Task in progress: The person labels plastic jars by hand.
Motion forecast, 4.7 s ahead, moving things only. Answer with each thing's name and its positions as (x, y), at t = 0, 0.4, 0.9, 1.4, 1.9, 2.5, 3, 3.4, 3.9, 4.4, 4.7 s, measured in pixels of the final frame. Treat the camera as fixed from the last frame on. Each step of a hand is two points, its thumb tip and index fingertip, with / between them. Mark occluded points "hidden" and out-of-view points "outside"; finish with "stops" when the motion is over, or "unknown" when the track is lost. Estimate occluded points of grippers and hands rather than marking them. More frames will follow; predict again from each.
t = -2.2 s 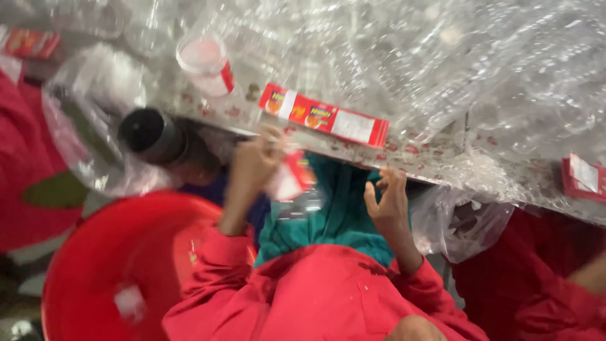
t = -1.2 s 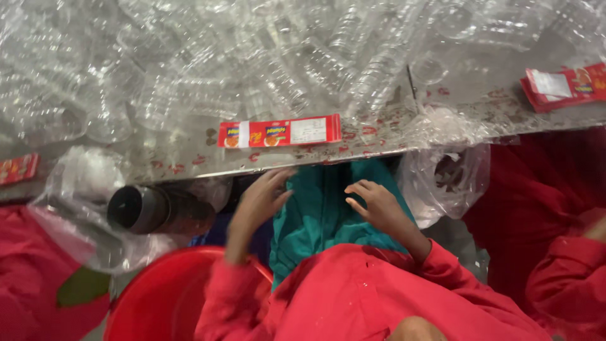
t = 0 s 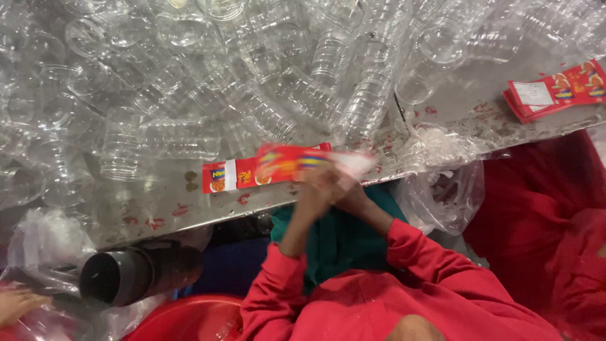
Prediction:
red noodles label: (312, 164) (334, 253) (161, 334) (232, 309) (294, 274) (326, 261) (274, 247) (321, 250) (334, 253) (331, 254) (353, 262)
red noodles label: hidden (276, 178) (257, 163) (261, 181) (257, 207) stops
left hand: (338, 184)/(335, 178) (300, 292)/(310, 270) outside (183, 306)/(178, 305) (302, 259)/(299, 257) (318, 259)/(322, 248) (225, 240)/(206, 230) (337, 249)/(335, 239) (345, 255)/(342, 251) (338, 251)/(338, 245) (354, 224)/(359, 227)
right hand: (318, 189)/(318, 172) (307, 192)/(305, 174) (280, 198)/(271, 179) (264, 194)/(246, 185) (307, 263)/(301, 257) (358, 215)/(353, 220) (334, 262)/(334, 252) (353, 252)/(354, 243) (353, 255)/(352, 244) (440, 214)/(438, 195) (357, 245)/(352, 225)

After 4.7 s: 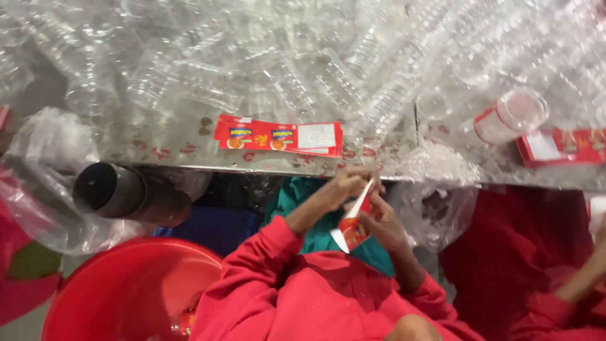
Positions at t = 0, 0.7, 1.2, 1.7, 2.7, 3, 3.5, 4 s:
red noodles label: (354, 220) (418, 219) (374, 255) (374, 251) (342, 210) (336, 177) stops
clear plastic jar: (289, 85) (309, 94) (337, 230) (336, 233) (347, 214) (343, 173) stops
left hand: (364, 186)/(368, 191) (302, 119)/(296, 112) (330, 238)/(319, 232) (322, 240)/(318, 237) (319, 215)/(319, 201) (329, 188)/(321, 187) (323, 181)/(322, 183) (324, 182)/(323, 185)
right hand: (358, 212)/(358, 196) (431, 211)/(431, 210) (374, 244)/(373, 240) (372, 238)/(373, 236) (349, 226)/(354, 195) (348, 197)/(386, 176) (342, 200)/(346, 194) (342, 192)/(351, 183)

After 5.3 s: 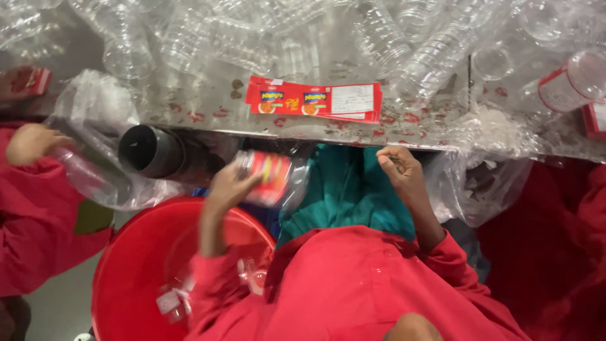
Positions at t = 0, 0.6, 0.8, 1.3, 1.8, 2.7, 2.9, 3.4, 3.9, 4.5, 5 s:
red noodles label: (312, 99) (312, 98) (312, 95) (339, 154) (366, 175) (362, 191) (363, 188) (396, 187) (403, 191) (386, 191) (396, 186)
left hand: (260, 176)/(256, 171) (367, 108)/(367, 81) (364, 98)/(365, 95) (374, 167)/(371, 164) (370, 169)/(373, 160) (386, 179)/(387, 176) (379, 180)/(382, 178) (390, 186)/(390, 185) (404, 198)/(404, 195) (402, 195)/(398, 196) (404, 194)/(397, 193)
right hand: (383, 158)/(381, 154) (391, 170)/(391, 166) (397, 167)/(397, 164) (381, 168)/(380, 161) (415, 155)/(414, 153) (398, 183)/(396, 177) (493, 187)/(498, 186) outside (430, 209)/(435, 203) (409, 196)/(413, 189) outside

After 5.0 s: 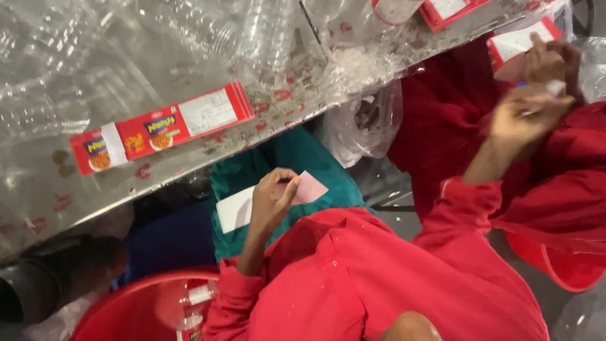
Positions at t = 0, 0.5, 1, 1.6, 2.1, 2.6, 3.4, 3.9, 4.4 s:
red noodles label: (270, 200) (262, 197) (258, 198) (262, 187) (254, 194) (429, 118) (387, 141) (331, 206) (302, 205)
clear plastic jar: (194, 24) (194, 24) (194, 24) (194, 24) (194, 24) (194, 24) (154, 23) (283, 209) (290, 210)
left hand: (298, 179)/(294, 180) (290, 177)/(287, 177) (292, 173)/(290, 171) (281, 171)/(283, 166) (286, 185)/(286, 182) (197, 105)/(214, 95) (178, 66)/(159, 60) (272, 217)/(262, 211) (275, 220)/(259, 221)
right hand: (527, 93)/(508, 102) (587, 45)/(585, 21) (298, 177)/(297, 160) (308, 153)/(304, 152) (363, 121)/(364, 109) (438, 116)/(433, 120) (398, 130)/(395, 132) (331, 193)/(327, 187) (307, 184)/(307, 174)

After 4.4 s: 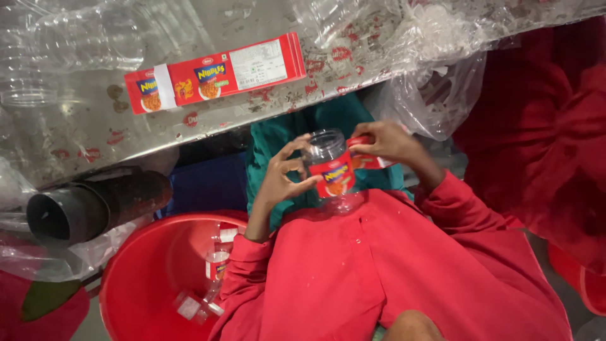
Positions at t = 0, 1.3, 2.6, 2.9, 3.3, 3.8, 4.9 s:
red noodles label: (346, 170) (243, 216) hidden hidden hidden hidden hidden
clear plastic jar: (333, 172) (246, 219) hidden hidden hidden hidden hidden
red noodles label: hidden (222, 68) (373, 136) (326, 143) (320, 154) (326, 141) (293, 183)
left hand: (316, 179)/(300, 176) (230, 178)/(223, 188) (370, 139)/(370, 129) (318, 128)/(315, 126) (319, 133)/(319, 127) (316, 130)/(314, 121) (309, 149)/(308, 136)
right hand: (354, 151)/(356, 140) (350, 129)/(356, 112) (293, 92)/(291, 75) (334, 114)/(327, 107) (326, 132)/(322, 122) (351, 113)/(350, 105) (337, 149)/(337, 142)

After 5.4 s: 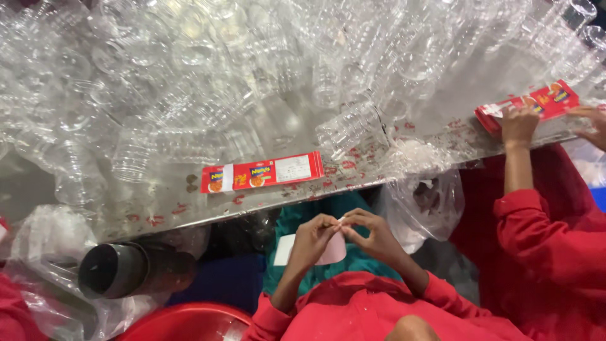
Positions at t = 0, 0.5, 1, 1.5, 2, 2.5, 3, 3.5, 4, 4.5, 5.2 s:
red noodles label: (312, 248) (314, 227) (333, 244) (392, 220) (398, 221) (395, 220) (392, 223) (392, 221) (391, 220) (391, 221) (407, 215)
left hand: (338, 227)/(337, 225) (321, 218)/(325, 214) (342, 228)/(350, 233) (331, 250)/(354, 219) (405, 259)/(400, 225) (418, 263)/(420, 238) (387, 282)/(391, 254) (317, 260)/(329, 241) (303, 261)/(309, 241) (312, 240)/(313, 219) (349, 221)/(349, 206)
right hand: (344, 230)/(343, 224) (396, 188)/(392, 186) (402, 207)/(395, 190) (405, 219)/(400, 218) (411, 216)/(408, 214) (408, 214)/(406, 212) (404, 219)/(403, 217) (405, 216)/(403, 213) (404, 216)/(403, 215) (404, 218)/(401, 217) (422, 212)/(420, 210)

